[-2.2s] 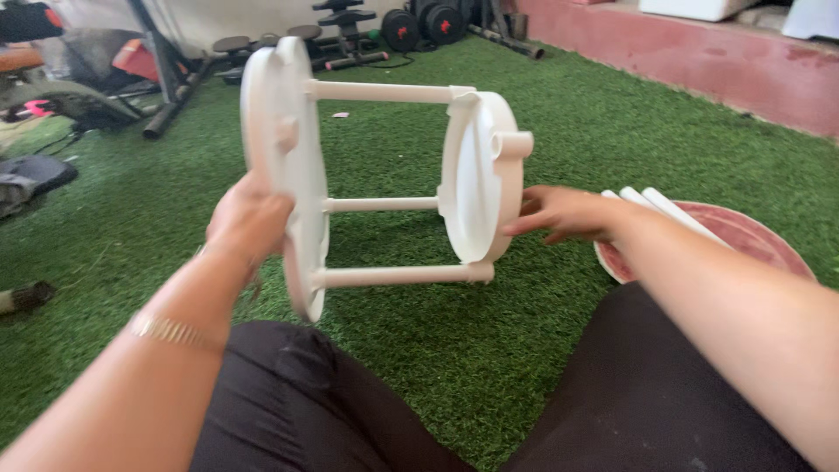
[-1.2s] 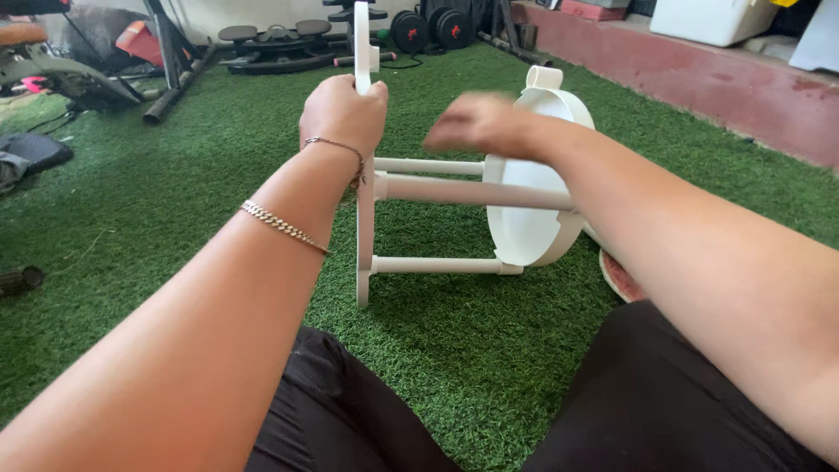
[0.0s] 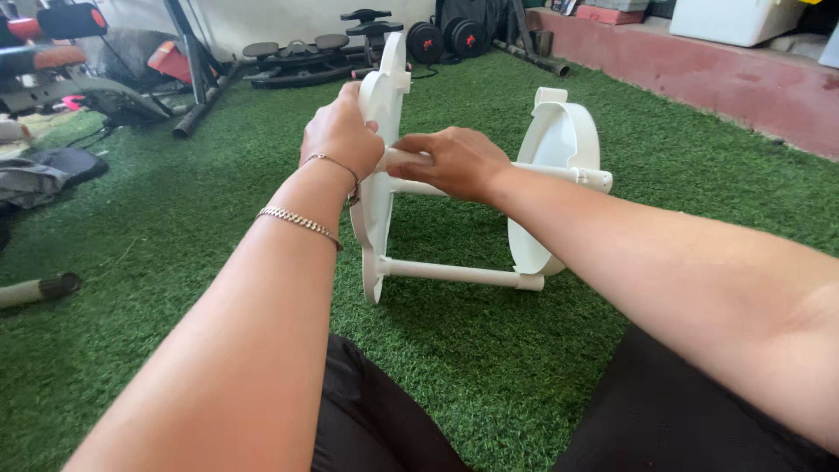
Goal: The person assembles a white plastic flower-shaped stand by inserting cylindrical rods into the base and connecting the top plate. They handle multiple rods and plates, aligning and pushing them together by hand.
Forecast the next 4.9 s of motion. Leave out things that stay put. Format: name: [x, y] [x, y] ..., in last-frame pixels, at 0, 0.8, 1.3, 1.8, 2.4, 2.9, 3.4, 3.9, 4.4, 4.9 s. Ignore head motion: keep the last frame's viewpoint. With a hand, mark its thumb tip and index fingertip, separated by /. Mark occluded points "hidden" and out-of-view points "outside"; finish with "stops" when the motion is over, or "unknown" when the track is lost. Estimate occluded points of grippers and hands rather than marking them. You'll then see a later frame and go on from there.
white flower-shaped plate: [380, 170] [399, 152] stops
round white tray with sockets: [553, 181] [557, 194] [565, 194] [564, 193] [565, 192] [565, 194] [568, 194] [570, 187] [580, 188] [580, 188]
white plastic rod: [478, 168] [480, 171] [504, 173] [503, 182] [509, 178] [509, 182] [501, 174] [456, 219] [591, 164] [788, 241]
white plastic rod: [439, 190] [472, 194] stops
left hand: [372, 127]/[361, 87] [491, 159]/[494, 114] [514, 194]/[514, 172] [515, 199]/[509, 180] [557, 207]/[555, 180] [556, 203]/[545, 182] [553, 206]/[543, 186] [506, 205]/[484, 196] [563, 79]/[529, 95] [379, 102]/[387, 66]
right hand: [386, 169]/[396, 153] [529, 207]/[525, 166] [575, 216]/[574, 176] [577, 215]/[573, 170] [577, 216]/[575, 170] [576, 216]/[575, 173] [578, 216]/[578, 172] [590, 212]/[589, 168] [594, 203]/[582, 174] [804, 270]/[812, 250]

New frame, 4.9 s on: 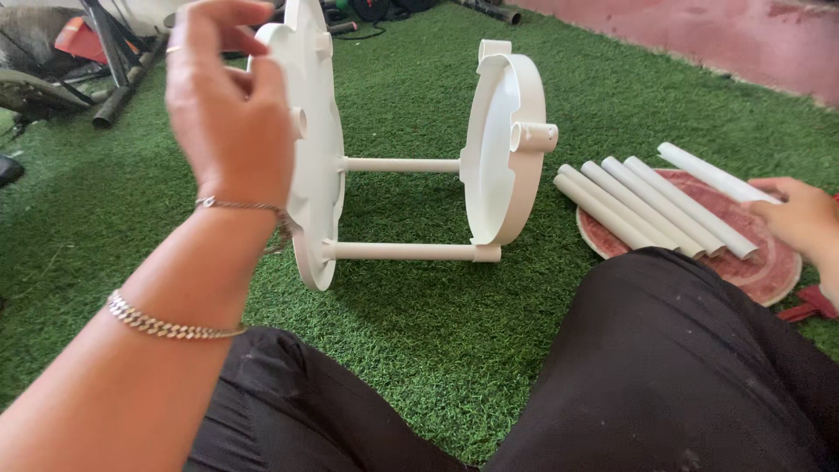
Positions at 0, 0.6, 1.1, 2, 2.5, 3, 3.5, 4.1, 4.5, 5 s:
white flower-shaped plate: [312, 144] [291, 143] [298, 124] [287, 67] [305, 72] [298, 129] [301, 104] stops
round white tray with sockets: [503, 149] [503, 149] [491, 121] [470, 99] [479, 122] [473, 122] [480, 127] [479, 124] [485, 125] [493, 124]
white plastic rod: [724, 180] [705, 204] stops
white plastic rod: [404, 252] [404, 252] [408, 217] [408, 138] [396, 138] [408, 130] [411, 158] [421, 174] [426, 158] [441, 151]
white plastic rod: [401, 165] [401, 165] [387, 196] [383, 221] [391, 224] [388, 224] [406, 222] stops
left hand: [264, 73]/[262, 28] [301, 225]/[267, 203] [304, 134]/[284, 121] [326, 130]/[270, 37] [339, 115]/[288, 24] [296, 91]/[268, 22] [460, 180]/[456, 143] [471, 170]/[454, 175] [491, 150]/[469, 171] [501, 184]/[478, 142]
right hand: [741, 206]/[748, 186] [610, 184]/[621, 148] [513, 115]/[523, 121] [343, 149]/[359, 153] [340, 149]/[354, 152] [394, 156]/[388, 120] [504, 159]/[490, 129] [509, 161]/[514, 132] [515, 157]/[519, 128] [526, 150]/[519, 130]

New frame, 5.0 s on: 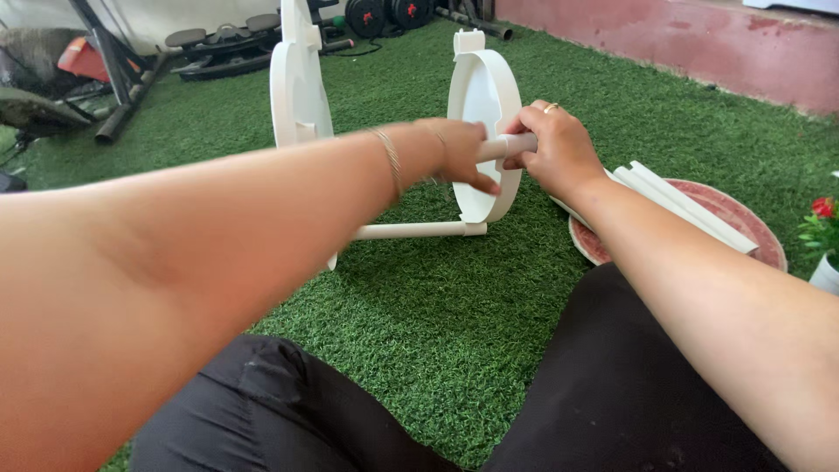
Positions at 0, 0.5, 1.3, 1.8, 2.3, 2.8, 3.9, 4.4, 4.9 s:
white flower-shaped plate: [302, 111] [302, 111] [302, 111] [308, 138] [312, 125] [313, 143] [345, 83] [112, 138] [168, 244]
round white tray with sockets: [484, 135] [487, 136] [481, 133] [481, 133] [481, 131] [516, 134] [535, 117] [545, 44] [429, 170]
white plastic rod: [433, 160] [460, 199] [732, 83] [708, 203] hidden hidden hidden hidden hidden
white plastic rod: [406, 231] [406, 231] [406, 231] [406, 231] [403, 219] [435, 171] [451, 157] [431, 127] [429, 114]
left hand: [492, 193]/[470, 152] [466, 107]/[470, 133] [315, 54]/[191, 24] [311, 185]/[257, 145] [330, 189]/[310, 195] [314, 56]/[294, 96] [357, 131]/[334, 93] [102, 144]/[61, 109] [218, 244]/[245, 212]
right hand: [515, 160]/[509, 141] [508, 143]/[509, 125] [741, 154]/[747, 151] [735, 225]/[728, 205] [590, 174]/[587, 153] [390, 202]/[402, 187] [374, 166]/[386, 166] [371, 126]/[380, 130] [389, 13]/[412, 39]

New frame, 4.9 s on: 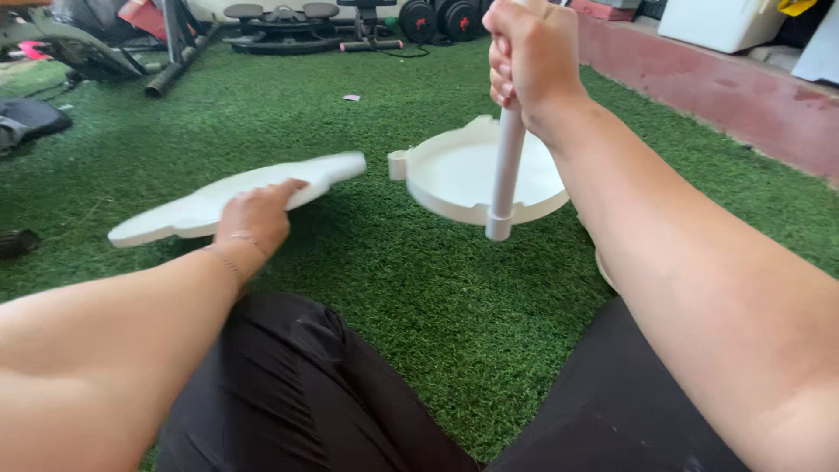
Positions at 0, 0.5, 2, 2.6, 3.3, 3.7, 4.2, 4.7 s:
white flower-shaped plate: [236, 199] [280, 208] [284, 222] stops
round white tray with sockets: [485, 173] [493, 219] [469, 242] [464, 240] [461, 241] [462, 238] [464, 242] [456, 246]
white plastic rod: [511, 118] [536, 154] [535, 199] [540, 198] [537, 204] [511, 188] [514, 178] [468, 183]
left hand: [274, 208]/[303, 183] [368, 251]/[374, 213] [446, 264]/[452, 282] [447, 258]/[444, 275] [448, 265]/[450, 280] [445, 254]/[458, 280] [451, 252]/[467, 278] [425, 262]/[438, 284]
right hand: [492, 18]/[509, 45] [520, 70]/[537, 96] [504, 189]/[519, 210] [515, 183]/[519, 198] [488, 230]/[501, 247] [462, 225]/[469, 240] [465, 219]/[469, 231] [430, 256]/[450, 250]

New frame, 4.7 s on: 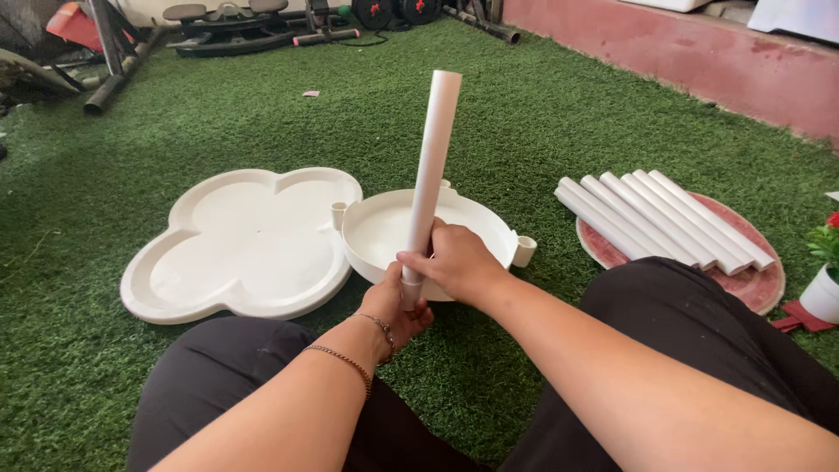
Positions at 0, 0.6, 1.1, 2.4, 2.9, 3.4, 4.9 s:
round white tray with sockets: [429, 241] [439, 243] [437, 231] [407, 220] [407, 224] [418, 227] [374, 117]
white plastic rod: [429, 177] [450, 181] [454, 176] [426, 174] [457, 158] [478, 166] [490, 90]
left hand: [399, 262]/[415, 283] [403, 260]/[420, 283] [409, 250]/[427, 278] [391, 254]/[403, 263] [402, 250]/[424, 260] [416, 268]/[428, 273] [355, 144]/[352, 150]
right hand: [401, 257]/[421, 247] [405, 248]/[425, 246] [422, 257]/[427, 244] [403, 232]/[411, 213] [434, 212]/[436, 202] [449, 180]/[454, 203] [483, 75]/[470, 61]

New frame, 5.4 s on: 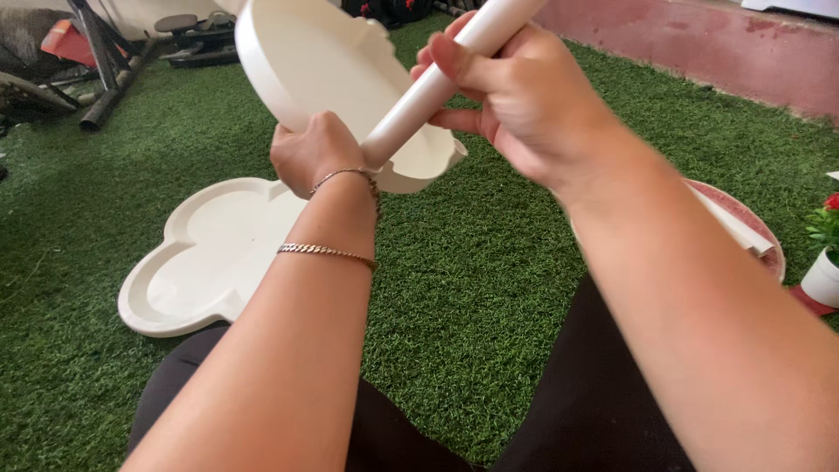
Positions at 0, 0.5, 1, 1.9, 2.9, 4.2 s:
round white tray with sockets: [343, 89] [374, 106] [331, 57] [304, 74] [316, 139] [378, 165]
white plastic rod: [452, 68] [480, 64] [485, 55] [439, 171] [526, 181] [703, 159]
left hand: [322, 127]/[319, 111] [331, 124]/[326, 111] [324, 129]/[312, 113] [262, 156]/[230, 127] [432, 245]/[427, 255] [326, 77]/[321, 81]
right hand: [444, 41]/[443, 34] [451, 62]/[460, 69] [445, 81]/[450, 56] outside/[469, 82] [484, 191]/[488, 179] [684, 159]/[669, 148]

